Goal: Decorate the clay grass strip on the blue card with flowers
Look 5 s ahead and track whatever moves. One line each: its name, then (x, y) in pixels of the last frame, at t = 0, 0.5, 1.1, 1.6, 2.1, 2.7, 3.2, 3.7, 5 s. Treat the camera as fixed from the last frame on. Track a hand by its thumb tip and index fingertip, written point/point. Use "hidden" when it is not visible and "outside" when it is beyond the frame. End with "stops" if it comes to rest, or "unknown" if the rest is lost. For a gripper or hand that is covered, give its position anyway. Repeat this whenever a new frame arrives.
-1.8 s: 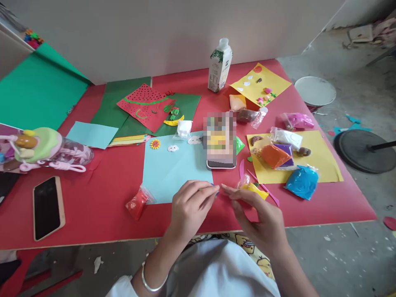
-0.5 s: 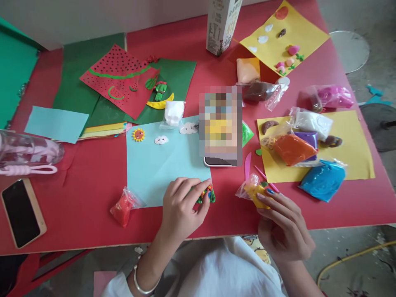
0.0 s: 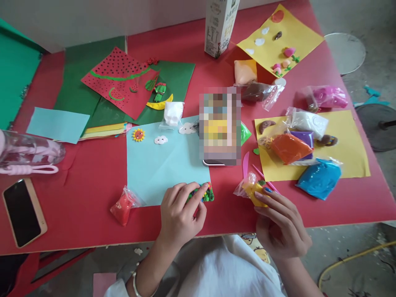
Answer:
bag of yellow clay: (252, 191) (252, 192) (253, 193) (281, 170) (285, 173) stops
pink plastic clay knife: (246, 164) (246, 164) (246, 164) (246, 164) (246, 164) (246, 164) (246, 164) (246, 164) (278, 237)
thin pink sculpting stick: (262, 175) (262, 175) (262, 175) (262, 175) (267, 183) (264, 183) (263, 183) (265, 188) (265, 187)
left hand: (195, 197)/(210, 184) (196, 200)/(211, 186) (198, 202)/(213, 187) (192, 200)/(206, 188) (196, 199)/(208, 186) (197, 199)/(209, 190) (198, 198)/(211, 188) (194, 199)/(208, 188) (265, 271)/(264, 263)
right hand: (262, 210)/(255, 211) (263, 211)/(253, 213) (254, 202)/(254, 202) (293, 181)/(285, 178) (281, 203)/(277, 193) (278, 197)/(272, 188) (268, 193)/(269, 194) (270, 196)/(264, 188) (251, 226)/(235, 223)

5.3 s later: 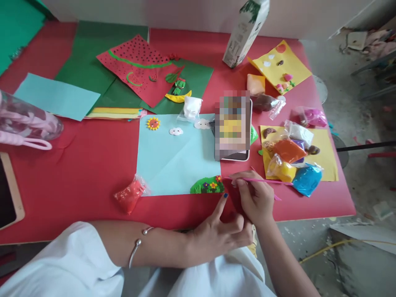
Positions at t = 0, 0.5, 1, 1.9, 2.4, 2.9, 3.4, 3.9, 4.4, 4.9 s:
right hand: (239, 178)/(230, 180) (231, 178)/(223, 181) (230, 178)/(222, 180) (230, 180)/(224, 182) (229, 180)/(222, 181) (228, 180)/(221, 182) (229, 180)/(221, 182) (230, 181)/(222, 181) (238, 177)/(230, 180) (234, 177)/(227, 179)

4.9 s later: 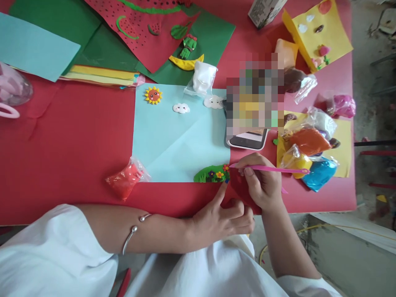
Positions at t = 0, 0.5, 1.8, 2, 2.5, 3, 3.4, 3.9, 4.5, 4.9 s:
pink plastic clay knife: (269, 168) (261, 164) stops

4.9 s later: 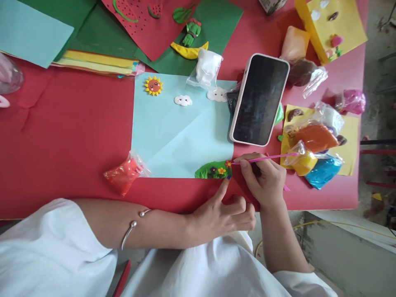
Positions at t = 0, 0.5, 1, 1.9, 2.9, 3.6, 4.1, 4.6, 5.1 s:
pink plastic clay knife: (266, 158) (291, 159) (259, 167) (256, 168) (256, 170) (254, 167) (256, 169) (256, 168) (262, 169)
left hand: (231, 206)/(250, 210) (227, 206)/(248, 211) (227, 208)/(247, 209) (226, 208)/(246, 209) (211, 168)/(229, 157) (214, 167)/(229, 157) (217, 168)/(231, 154) stops
right hand: (241, 159)/(238, 165) (273, 143)/(256, 134) (250, 166)/(246, 167) (249, 166)/(243, 166) (256, 167)/(247, 164) (252, 164)/(242, 162) (254, 165)/(247, 165) (255, 166)/(244, 163) (261, 164)/(253, 160)

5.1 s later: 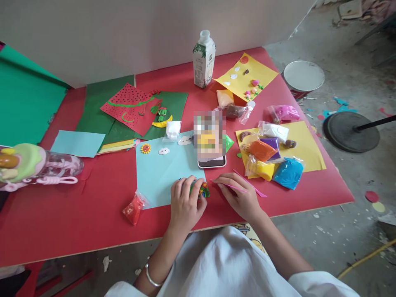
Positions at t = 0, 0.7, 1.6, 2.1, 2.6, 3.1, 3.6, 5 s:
bag of yellow clay: (261, 169) (261, 169) (261, 169) (261, 169) (248, 167) (250, 167) (237, 175) (223, 203)
pink plastic clay knife: (229, 186) (220, 189) stops
left hand: (197, 193)/(202, 180) (188, 194)/(197, 182) (152, 194)/(152, 178) (153, 197)/(152, 183) (152, 198)/(154, 186) (197, 178)/(204, 161) (216, 180)/(224, 171) (211, 212)/(215, 199)
right hand: (220, 184)/(212, 182) (221, 163)/(210, 152) (222, 161)/(212, 152) (223, 163)/(212, 157) (243, 162)/(240, 153) (253, 173)/(263, 160) (246, 182)/(246, 173) (230, 219)/(220, 217)

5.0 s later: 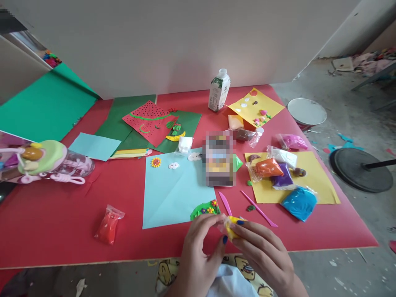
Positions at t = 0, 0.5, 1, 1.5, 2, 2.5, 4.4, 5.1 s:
bag of yellow clay: (231, 226) (237, 236) (239, 241) (241, 240) (257, 256) (315, 238) (275, 196) (275, 196)
small piece of yellow clay: hidden hidden hidden hidden (238, 257) (175, 249) hidden (240, 265)
left hand: (221, 233)/(226, 218) (229, 250)/(233, 254) (243, 255)/(239, 239) (233, 243)/(236, 239) (257, 266)/(248, 252) (181, 247)/(191, 251) unknown
right hand: (241, 244)/(232, 239) (248, 246)/(243, 244) (249, 246)/(248, 251) (249, 248)/(245, 247) (261, 276)/(253, 253) (315, 243)/(314, 232) unknown

